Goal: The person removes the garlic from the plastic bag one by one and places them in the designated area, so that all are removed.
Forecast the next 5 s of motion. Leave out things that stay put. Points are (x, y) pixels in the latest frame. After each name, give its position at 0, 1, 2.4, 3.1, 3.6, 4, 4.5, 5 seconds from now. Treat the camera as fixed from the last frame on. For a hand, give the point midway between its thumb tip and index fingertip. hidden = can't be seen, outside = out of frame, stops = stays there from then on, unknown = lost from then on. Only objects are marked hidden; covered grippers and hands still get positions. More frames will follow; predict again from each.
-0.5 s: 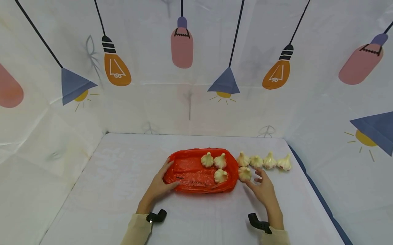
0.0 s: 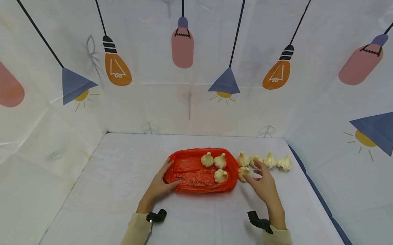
white garlic bulb: (207, 160) (207, 160) (202, 161) (194, 162) stops
right hand: (251, 168) (222, 161) (201, 160) (193, 164) (193, 166) (194, 167) (194, 165) (195, 164)

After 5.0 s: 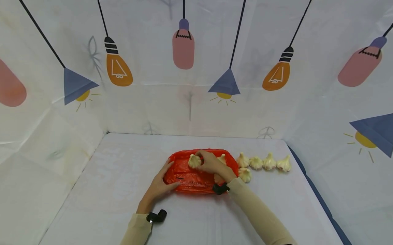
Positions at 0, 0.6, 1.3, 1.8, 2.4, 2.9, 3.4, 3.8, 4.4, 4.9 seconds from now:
white garlic bulb: (195, 161) (201, 158) (220, 158) (234, 159) (249, 165) (256, 169) (261, 172) (260, 174) stops
right hand: (195, 164) (202, 161) (223, 161) (238, 162) (253, 168) (260, 173) (266, 176) (265, 178) stops

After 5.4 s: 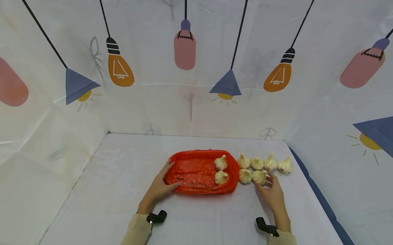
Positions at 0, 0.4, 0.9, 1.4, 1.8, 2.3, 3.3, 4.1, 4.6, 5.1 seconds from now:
white garlic bulb: (220, 163) (220, 163) (220, 163) (220, 163) (220, 163) (220, 163) (210, 161) (203, 162) (201, 163) (199, 163)
right hand: (265, 181) (268, 179) (266, 175) (260, 166) (250, 155) (225, 150) (203, 155) (199, 161) (198, 163) (198, 165)

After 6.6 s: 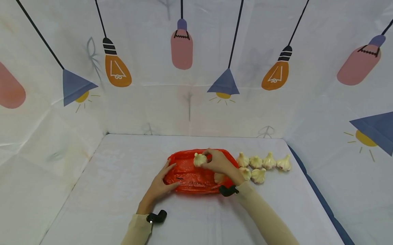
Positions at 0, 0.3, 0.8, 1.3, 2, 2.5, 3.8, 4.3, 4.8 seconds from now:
white garlic bulb: (200, 160) (202, 161) (211, 161) (226, 156) (250, 159) (270, 164) (278, 174) (275, 176) (273, 175)
right hand: (202, 163) (203, 163) (213, 163) (231, 159) (255, 162) (276, 167) (285, 177) (282, 180) (280, 179)

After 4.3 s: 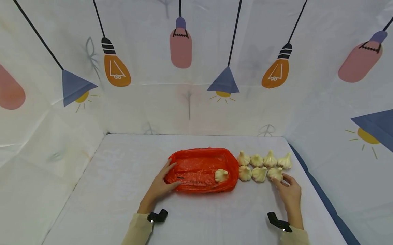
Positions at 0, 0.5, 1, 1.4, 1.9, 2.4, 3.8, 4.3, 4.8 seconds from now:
right hand: (282, 178) (281, 177) (278, 176) (279, 175) (279, 175) (279, 175) (285, 171) (268, 160) (245, 153)

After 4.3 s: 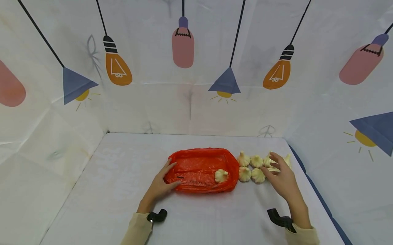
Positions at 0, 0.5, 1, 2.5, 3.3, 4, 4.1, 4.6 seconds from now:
white garlic bulb: (221, 176) (221, 176) (221, 176) (214, 177) (206, 179) (196, 174) (194, 173) (191, 172)
right hand: (268, 161) (245, 153) (224, 146) (206, 165) (204, 176) (196, 174) (195, 173) (191, 174)

